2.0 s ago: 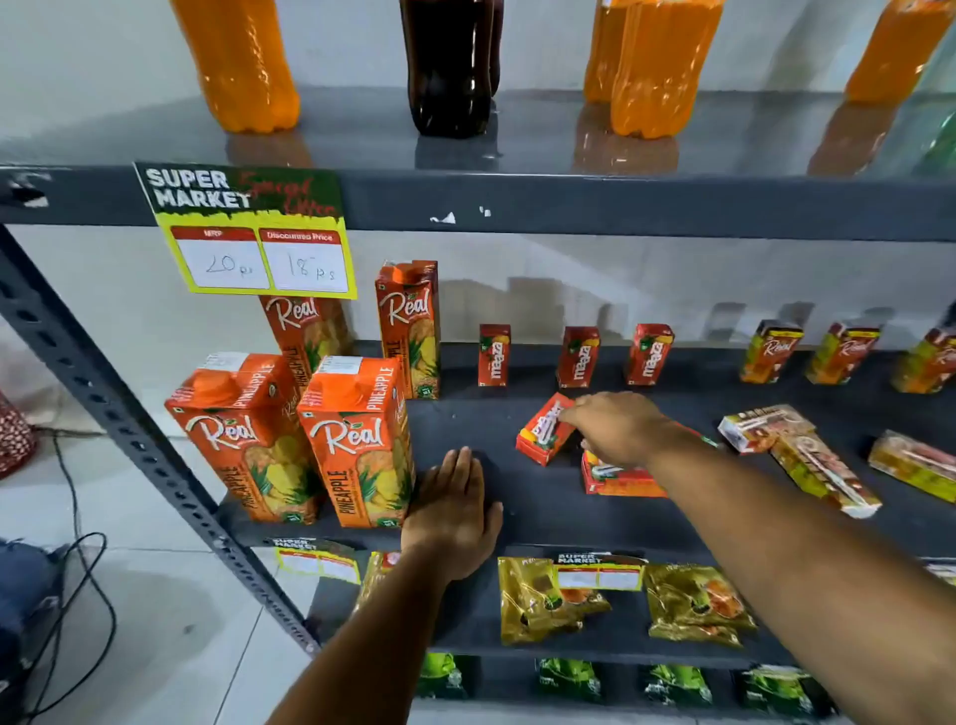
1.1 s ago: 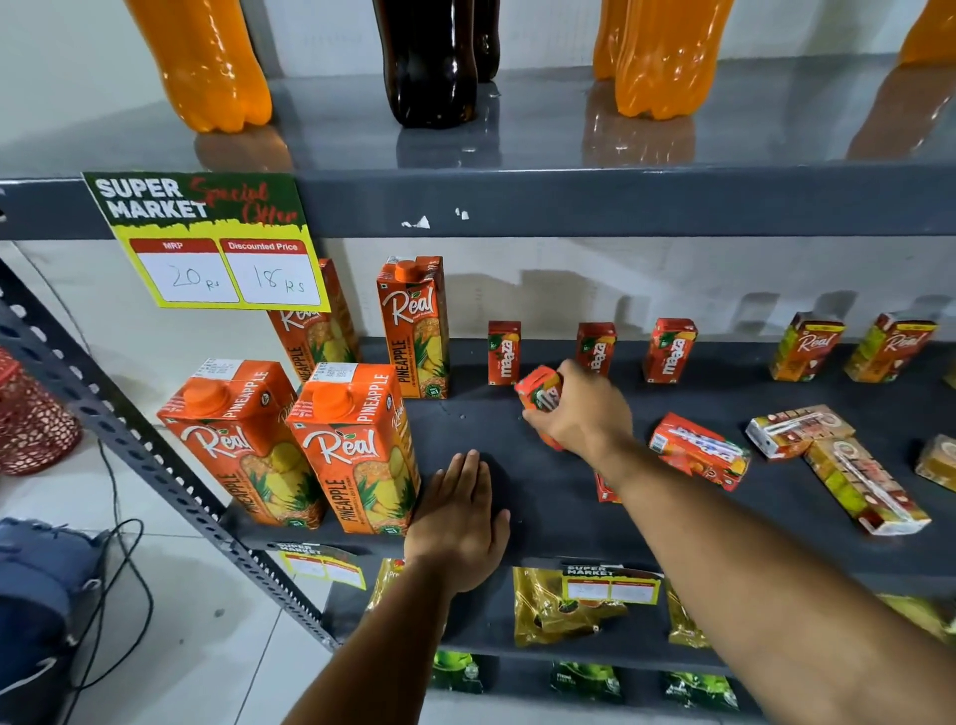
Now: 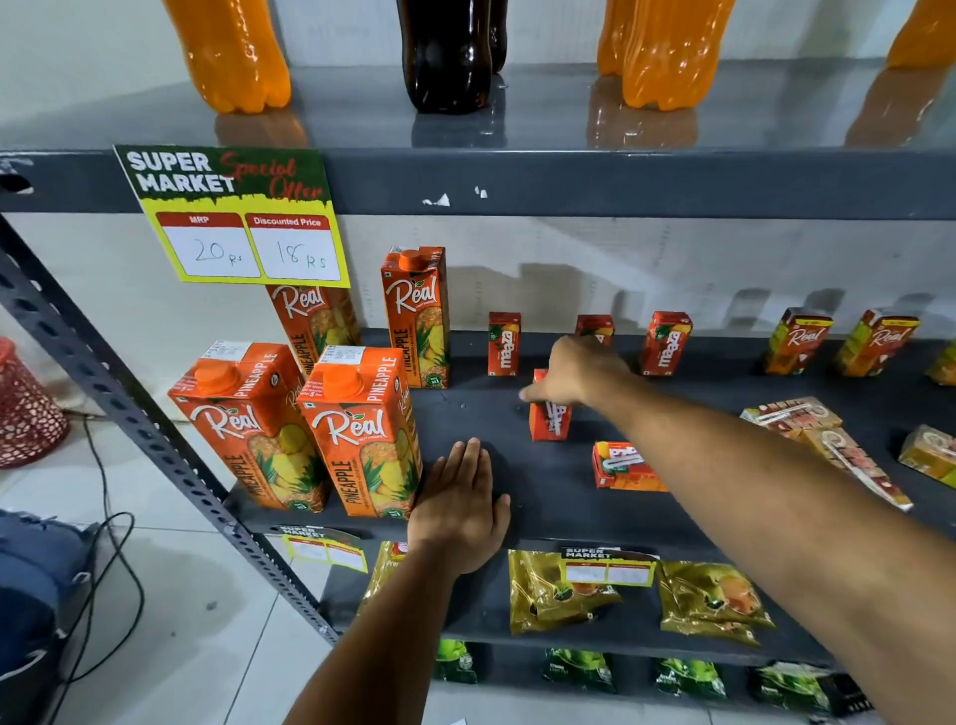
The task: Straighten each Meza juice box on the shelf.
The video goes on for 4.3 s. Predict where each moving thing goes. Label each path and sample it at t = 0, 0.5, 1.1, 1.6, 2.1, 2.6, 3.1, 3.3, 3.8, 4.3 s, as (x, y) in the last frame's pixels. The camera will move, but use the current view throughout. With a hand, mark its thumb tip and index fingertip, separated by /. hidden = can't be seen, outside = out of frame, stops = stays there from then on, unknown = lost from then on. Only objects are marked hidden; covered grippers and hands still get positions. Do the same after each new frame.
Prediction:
small red Maaza juice box: (630, 466) (630, 466) (640, 469) (636, 416) (631, 423) (629, 436) (618, 434) (619, 425) stops
small red Maaza juice box: (702, 441) (702, 441) (702, 441) (702, 441) (702, 441) (702, 441) (702, 441) (702, 441) (694, 436) (739, 425)
left hand: (505, 490)/(481, 441) (506, 490)/(481, 441) (505, 489)/(482, 441) (504, 488)/(482, 439) (505, 488)/(482, 440) (504, 488)/(481, 440) (504, 489)/(481, 441) (504, 490)/(480, 442) (592, 489)/(544, 447) (601, 491)/(545, 455)
right hand: (513, 396)/(560, 384) (558, 404)/(537, 398) (638, 490)/(617, 434) (603, 426)/(642, 415) (606, 412)/(667, 395) (617, 414)/(648, 396) (608, 409)/(608, 411) (654, 400)/(625, 363) (701, 480)/(711, 438) (725, 410)/(700, 404)

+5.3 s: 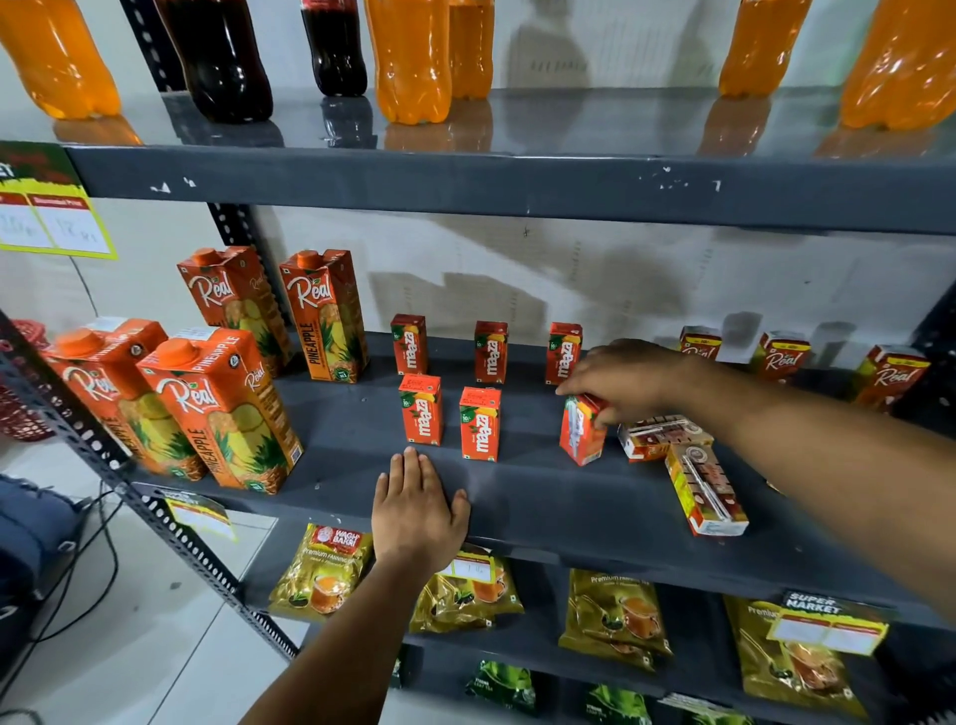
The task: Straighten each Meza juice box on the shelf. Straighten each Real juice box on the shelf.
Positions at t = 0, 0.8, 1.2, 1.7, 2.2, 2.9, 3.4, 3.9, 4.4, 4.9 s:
small orange Real juice box: (826, 491) (826, 491) (825, 495) (828, 487) (832, 490) (885, 463) (907, 461) (908, 456) stops
small orange Real juice box: (705, 489) (705, 489) (705, 489) (705, 489) (705, 489) (705, 489) (705, 489) (705, 489) (710, 483) (768, 469)
left hand: (457, 485)/(417, 448) (558, 537)/(533, 494) (669, 521)/(640, 476) stops
right hand: (589, 423)/(561, 385) (678, 398)/(699, 383) (807, 510)/(807, 470) (829, 528)/(844, 492) (835, 531)/(843, 503) (917, 431)/(845, 413) (884, 441)/(936, 436) (811, 438)/(829, 404) (669, 506)/(734, 483) (749, 492)/(760, 499)

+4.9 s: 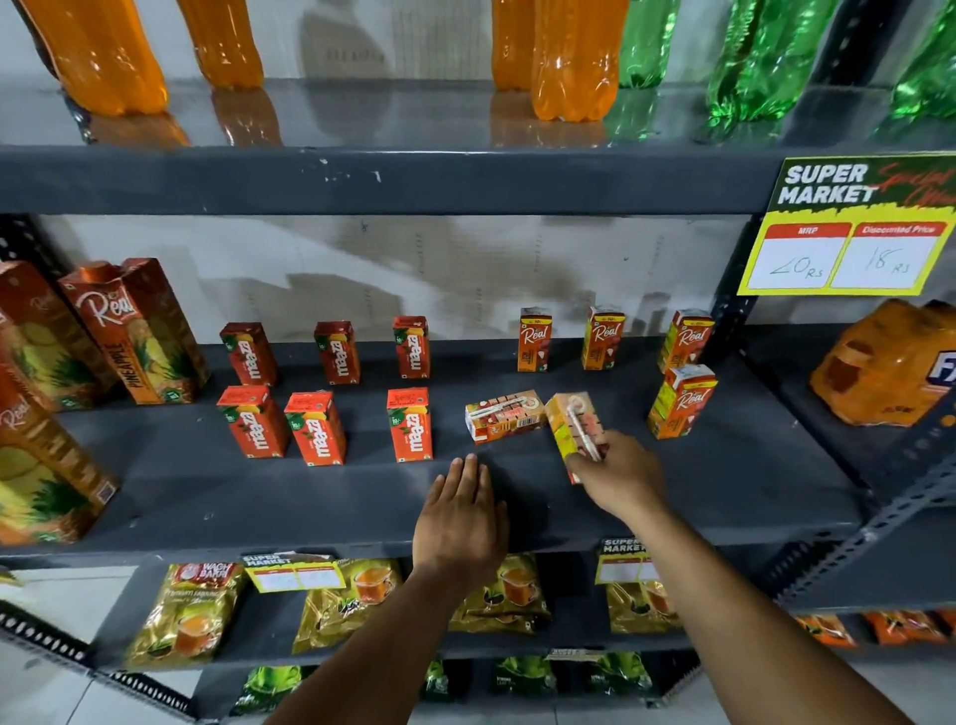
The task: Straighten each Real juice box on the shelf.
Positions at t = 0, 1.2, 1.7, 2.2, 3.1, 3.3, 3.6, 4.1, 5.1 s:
small orange Real juice box: (577, 433) (607, 393) (595, 400) (595, 400) (592, 397) (594, 399) (595, 399) (589, 407) (584, 411)
right hand: (570, 456)/(582, 461) (583, 423)/(619, 408) (572, 416)/(646, 388) (582, 377)/(602, 373) (571, 422)/(604, 404) (571, 425)/(607, 409) (568, 386)/(641, 356) (594, 398)/(588, 382) (602, 407)/(581, 390)

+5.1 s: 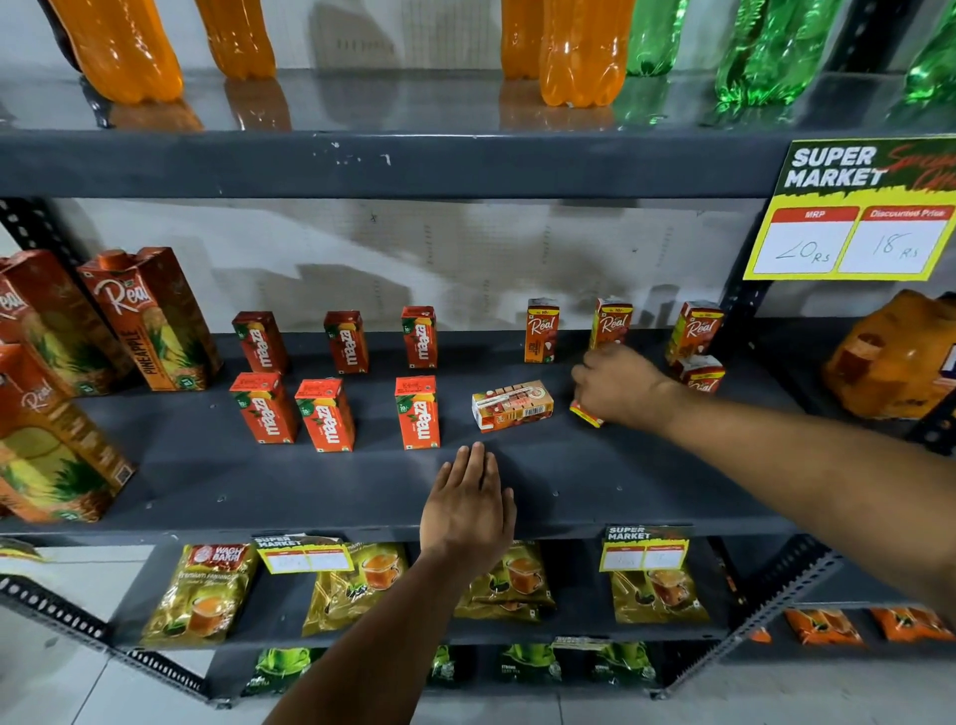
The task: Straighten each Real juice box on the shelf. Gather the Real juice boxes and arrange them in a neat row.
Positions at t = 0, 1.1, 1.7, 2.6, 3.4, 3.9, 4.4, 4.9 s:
small orange Real juice box: (698, 381) (698, 381) (698, 381) (698, 381) (698, 381) (684, 381) (674, 386) (742, 446)
small orange Real juice box: (590, 401) (617, 403) (617, 403) (617, 403) (617, 403) (617, 403) (624, 403) (674, 451)
small orange Real juice box: (512, 405) (500, 409) (526, 393) (529, 406) (534, 399) (565, 402) (579, 405) (620, 453)
left hand: (509, 485)/(487, 447) (507, 483)/(485, 447) (509, 484)/(484, 443) (506, 484)/(482, 446) (529, 464)/(480, 411) (569, 438)/(559, 405) (604, 445)/(589, 408) (652, 495)/(620, 453)
right hand: (608, 397)/(588, 380) (508, 417)/(485, 371) (495, 406)/(539, 391) (537, 397)/(517, 380) (703, 392)/(725, 323) (658, 438)/(659, 402) (631, 454)/(634, 403) (678, 502)/(674, 458)

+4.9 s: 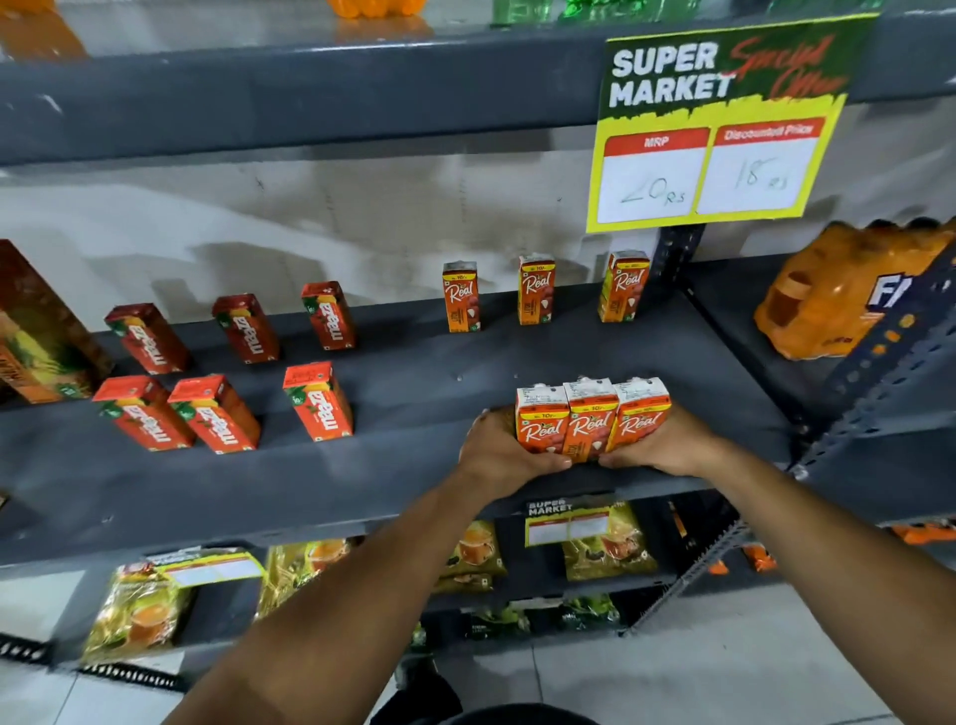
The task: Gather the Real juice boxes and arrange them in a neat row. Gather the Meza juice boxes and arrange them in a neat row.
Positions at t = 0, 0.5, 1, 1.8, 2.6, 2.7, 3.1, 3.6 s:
small red Maaza juice box: (143, 413) (143, 413) (143, 413) (143, 413) (168, 417) (164, 418) (135, 473) (119, 485)
small red Maaza juice box: (215, 414) (215, 414) (215, 414) (215, 414) (226, 414) (223, 415) (205, 469) (191, 478)
small red Maaza juice box: (318, 401) (318, 401) (318, 401) (318, 401) (311, 404) (310, 406) (300, 457) (290, 464)
left hand: (572, 465)/(541, 424) (584, 477)/(538, 416) (571, 484)/(527, 402) (141, 442)/(42, 425) (205, 449)/(203, 406) (205, 453)/(201, 412) (166, 508)/(177, 469) (159, 517)/(172, 475)
right hand: (602, 468)/(598, 423) (610, 486)/(606, 407) (630, 484)/(633, 402) (399, 495)/(400, 417) (255, 448)/(259, 402) (248, 457)/(250, 412) (235, 518)/(250, 467) (200, 528)/(243, 466)

